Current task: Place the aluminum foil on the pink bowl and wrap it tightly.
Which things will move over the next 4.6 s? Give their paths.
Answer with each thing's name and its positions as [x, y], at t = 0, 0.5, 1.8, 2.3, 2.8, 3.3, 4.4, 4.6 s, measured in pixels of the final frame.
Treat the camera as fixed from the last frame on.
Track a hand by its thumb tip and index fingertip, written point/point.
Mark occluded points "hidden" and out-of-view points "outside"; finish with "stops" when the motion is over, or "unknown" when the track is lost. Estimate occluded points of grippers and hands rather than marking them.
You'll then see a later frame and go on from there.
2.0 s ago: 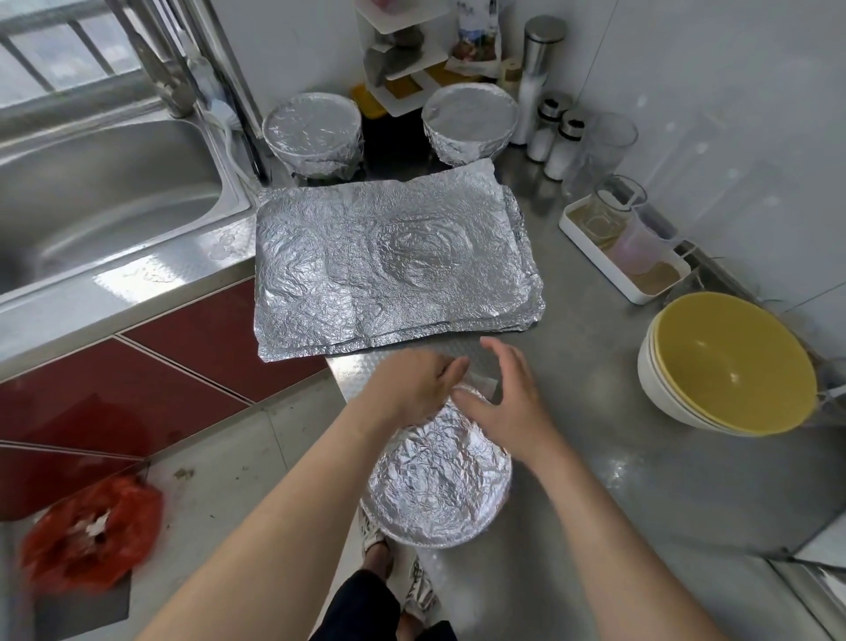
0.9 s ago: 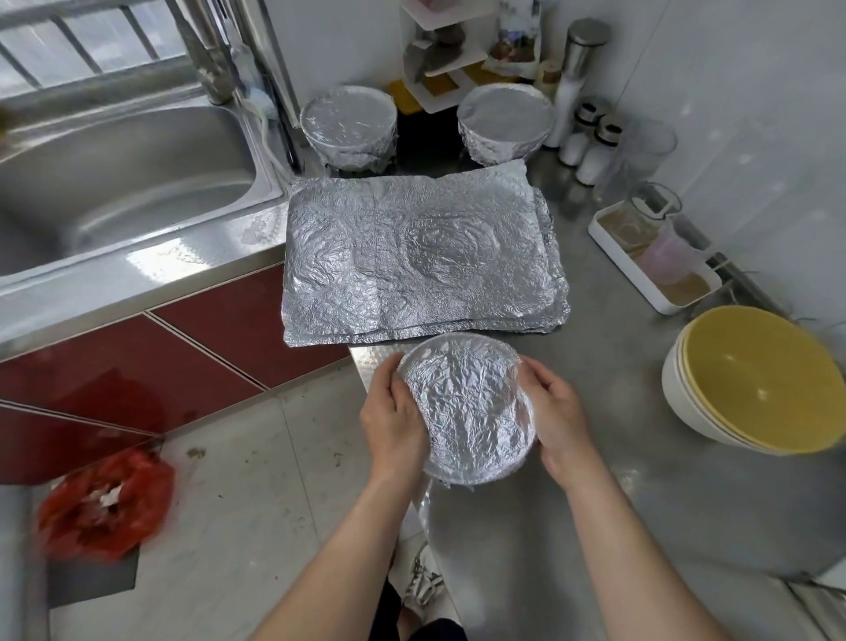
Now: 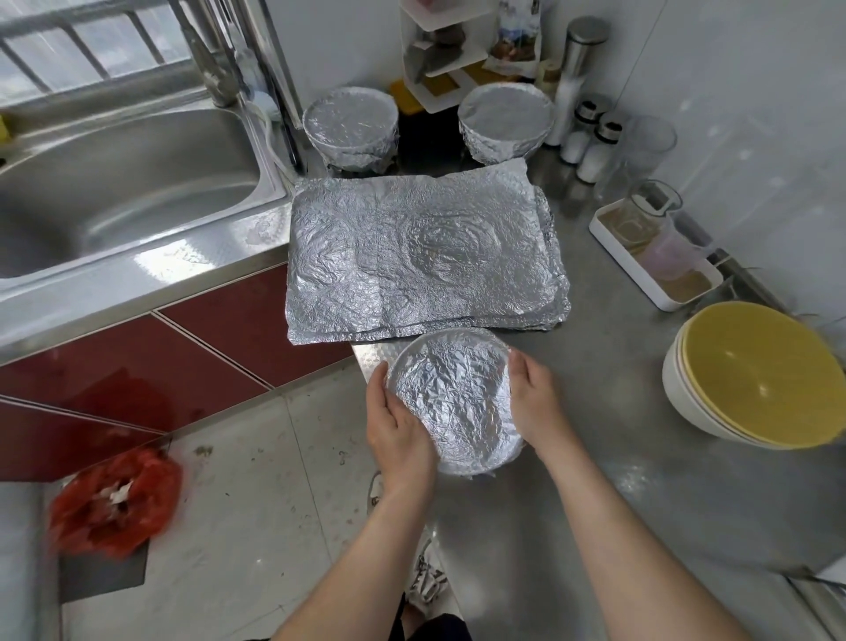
foil-wrapped pink bowl: [456, 400] [475, 404] [482, 410] [487, 411] [485, 416] [489, 419] [498, 402] [495, 400]
left hand: [385, 386]/[384, 358] [394, 380]/[385, 353] [412, 361]/[422, 376] [440, 338]/[433, 324] [460, 339]/[459, 325] [451, 342]/[453, 362] [428, 355]/[434, 353] [437, 362]/[431, 350]
right hand: [510, 350]/[489, 360] [595, 418]/[586, 411] [516, 335]/[497, 355] [498, 332]/[488, 327] [487, 335]/[473, 327] [494, 333]/[488, 321] [566, 371]/[558, 370] [555, 374]/[553, 378]

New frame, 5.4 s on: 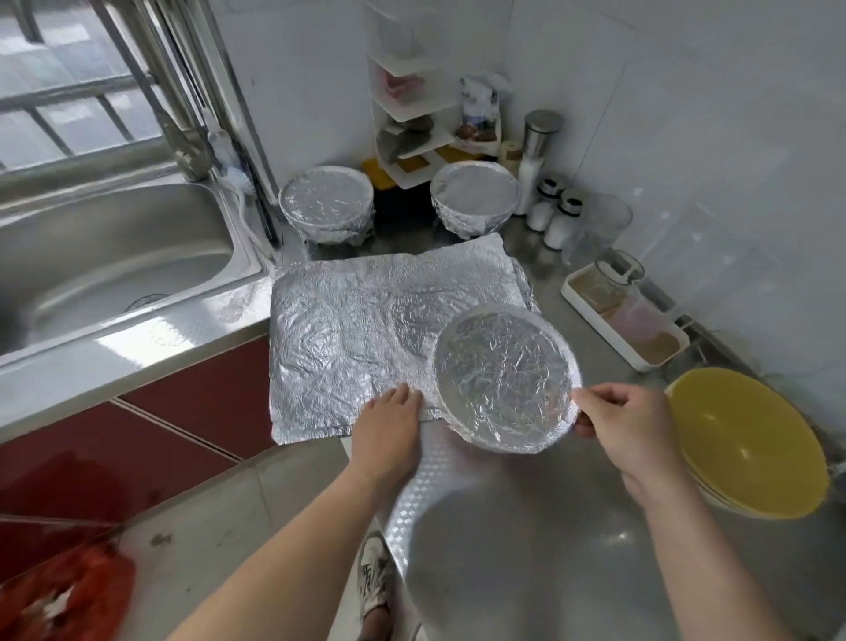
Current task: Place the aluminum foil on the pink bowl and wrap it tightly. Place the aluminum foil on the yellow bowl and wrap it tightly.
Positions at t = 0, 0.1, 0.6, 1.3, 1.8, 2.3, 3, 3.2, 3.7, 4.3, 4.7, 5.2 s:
foil-wrapped pink bowl: [505, 378] [490, 364] [451, 309] [406, 237] stops
stack of aluminum foil sheets: [400, 337] [408, 360] [334, 393] stops
aluminum foil sheet: [410, 326] [411, 351] [457, 425] [457, 425] [457, 425] [457, 440] [449, 387] [452, 377] [448, 319] [450, 403] [466, 402] [473, 396]
left hand: [408, 416]/[418, 393] [410, 437]/[420, 439] [367, 309]/[372, 308] [378, 260]/[358, 245] [373, 254]/[352, 245] [377, 330]/[386, 327] [363, 318]/[367, 313] [361, 290]/[364, 285] [308, 336]/[315, 337] [307, 500]/[334, 448] [340, 488]/[376, 451] [379, 457]/[357, 477]
right hand: [572, 394]/[571, 406] [553, 381]/[554, 391] [505, 333]/[499, 342] [445, 248]/[439, 258] [445, 245]/[444, 247] [466, 330]/[462, 297] [467, 281]/[464, 285] [468, 273]/[468, 283] [554, 342]/[486, 266] [577, 498]/[521, 457] [569, 499]/[542, 469] [557, 475]/[572, 464]

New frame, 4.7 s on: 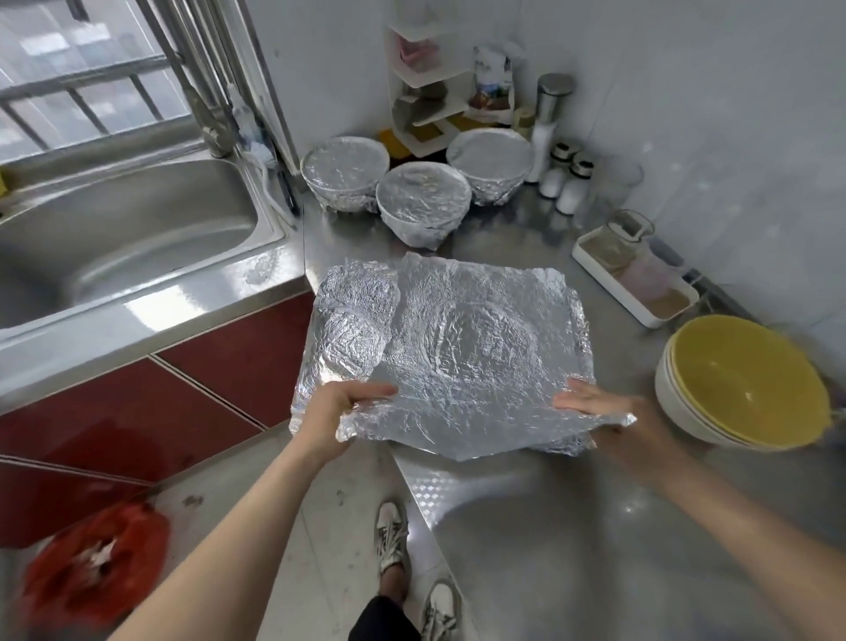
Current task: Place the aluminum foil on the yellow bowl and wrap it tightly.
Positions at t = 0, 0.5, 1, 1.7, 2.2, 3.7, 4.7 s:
aluminum foil sheet: [480, 359] [491, 355] [491, 351] [489, 351] [494, 351] [485, 342] [480, 339]
yellow bowl: [749, 381] [749, 381] [749, 381] [749, 381] [749, 381] [749, 381] [752, 359]
left hand: [362, 425]/[395, 392] [398, 403]/[378, 421] [403, 412]/[372, 430] [479, 414]/[462, 408] [439, 369]/[439, 364] [405, 408]/[419, 374] [422, 406]/[411, 359]
right hand: [576, 431]/[550, 400] [567, 421]/[582, 413] [574, 402]/[594, 428] [483, 402]/[474, 402] [572, 408]/[565, 400] [476, 392]/[487, 351] [702, 380]/[704, 376]

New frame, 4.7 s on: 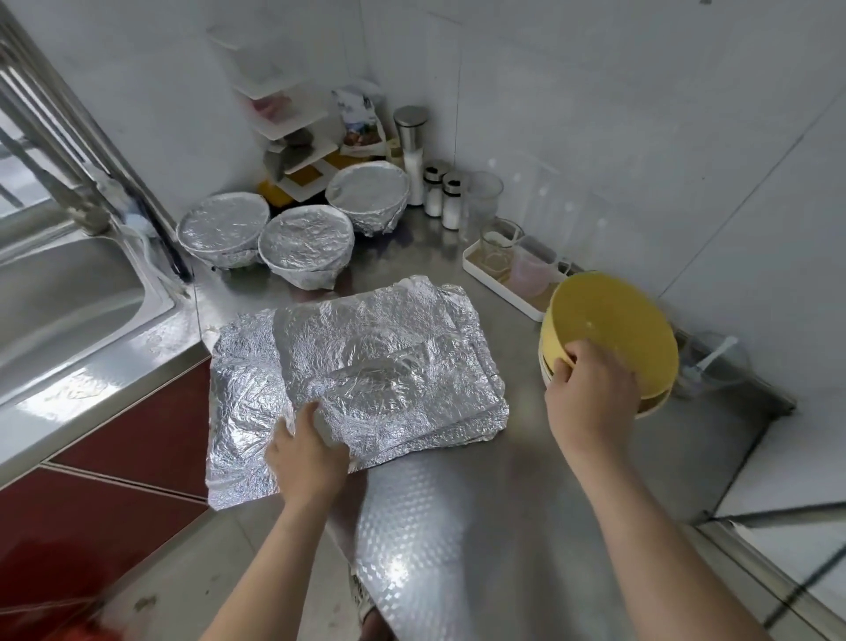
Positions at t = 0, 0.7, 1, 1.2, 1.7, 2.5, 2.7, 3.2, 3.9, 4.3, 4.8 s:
aluminum foil sheet: [377, 370] [316, 298] [291, 226] [302, 239] [445, 315] [376, 257] [404, 344] [399, 408] [391, 382] [396, 389] [393, 380]
yellow bowl: [612, 336] [441, 344] [420, 410] [413, 412] [421, 440] [417, 415] [402, 478] hidden hidden hidden hidden
left hand: [331, 450]/[315, 404] [290, 366]/[298, 331] [248, 345]/[255, 280] [259, 359]/[236, 289] [324, 421]/[278, 377] [348, 420]/[342, 405] [288, 382]/[330, 392] [320, 483]/[280, 421] [316, 449]/[274, 381] [348, 419]/[337, 367] [398, 443]/[397, 435]
right hand: [568, 367]/[568, 363] [452, 412]/[438, 413] [435, 470]/[425, 474] [396, 473]/[418, 428] [483, 349]/[478, 346] [450, 342]/[437, 302] [414, 428]/[408, 375] [487, 438]/[495, 460] [466, 400]/[467, 414] [459, 431]/[459, 436] [455, 420]/[450, 423]

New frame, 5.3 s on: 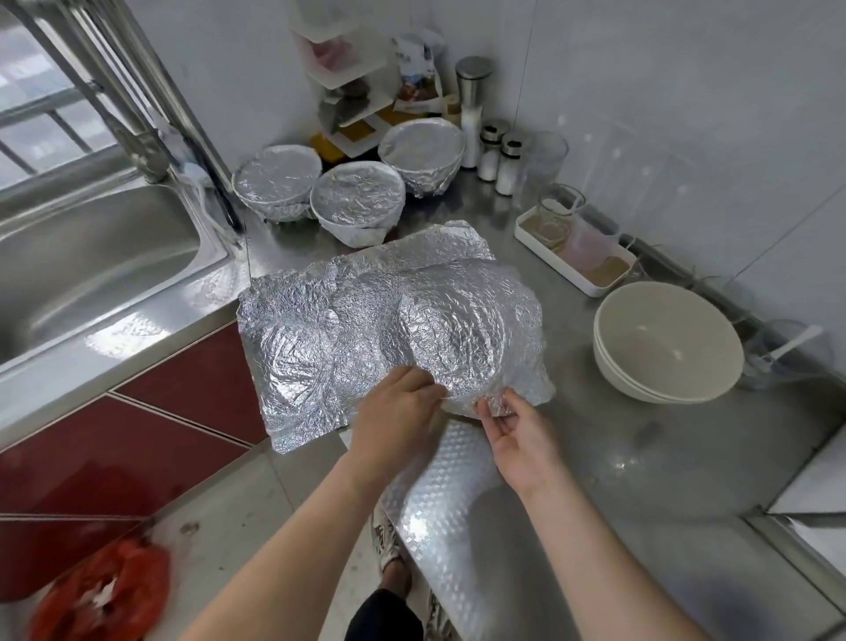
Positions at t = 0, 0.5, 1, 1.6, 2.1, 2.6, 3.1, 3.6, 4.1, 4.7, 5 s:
aluminum foil sheet: [443, 337] [464, 360] [458, 380] [451, 369] [451, 374] [440, 369] [439, 378] [457, 371] stops
left hand: [447, 399]/[442, 401] [438, 421]/[445, 427] [469, 453]/[469, 431] [484, 444]/[471, 448] [458, 444]/[457, 445] [442, 451]/[438, 452] [449, 456]/[452, 445] [426, 443]/[446, 435] [423, 435]/[435, 428] [417, 443]/[434, 433] [410, 428]/[426, 425]
right hand: [497, 390]/[491, 386] [533, 407]/[527, 408] [557, 403]/[556, 421] [539, 387]/[549, 388] [480, 449]/[480, 443] [487, 434]/[479, 443] [475, 440]/[474, 433] [480, 425]/[480, 441] [449, 429]/[449, 425] [458, 438]/[457, 443] [459, 423]/[453, 441]

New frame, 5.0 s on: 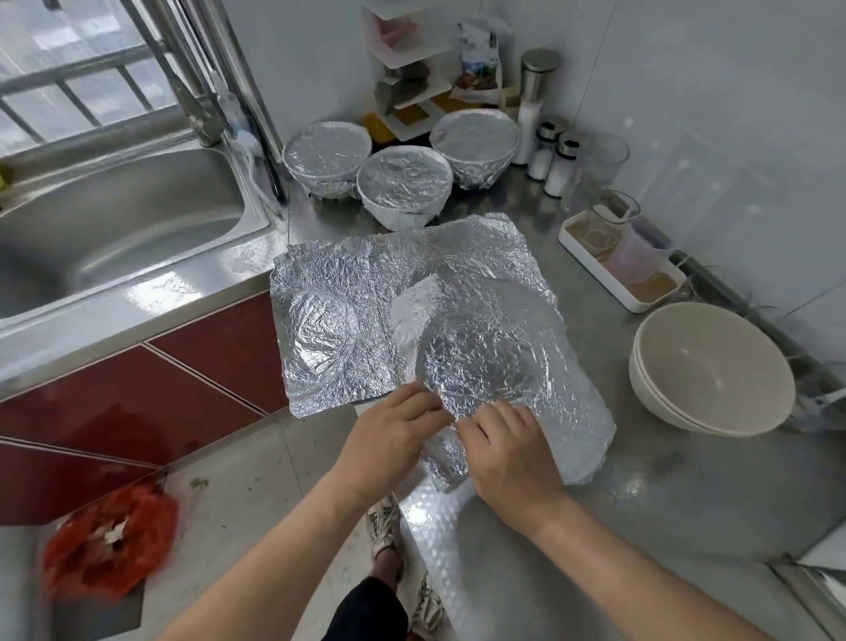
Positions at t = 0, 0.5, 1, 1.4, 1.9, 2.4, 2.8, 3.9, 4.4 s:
aluminum foil sheet: [489, 367] [486, 368] [487, 365] [482, 370] [484, 372] [482, 377] [476, 375] [476, 381] [473, 382]
left hand: [431, 418]/[448, 418] [430, 423]/[443, 410] [442, 430]/[450, 431] [418, 412]/[425, 410] [427, 437]/[438, 429] [431, 442]/[437, 433] [405, 419]/[422, 412] [414, 428]/[421, 414] [421, 442]/[430, 435]
right hand: [483, 420]/[474, 437] [447, 424]/[448, 420] [477, 433]/[477, 444] [439, 429]/[436, 434] [447, 440]/[449, 441] [452, 436]/[449, 444] [454, 444]/[449, 443] [429, 430]/[427, 429] [460, 441]/[453, 449]

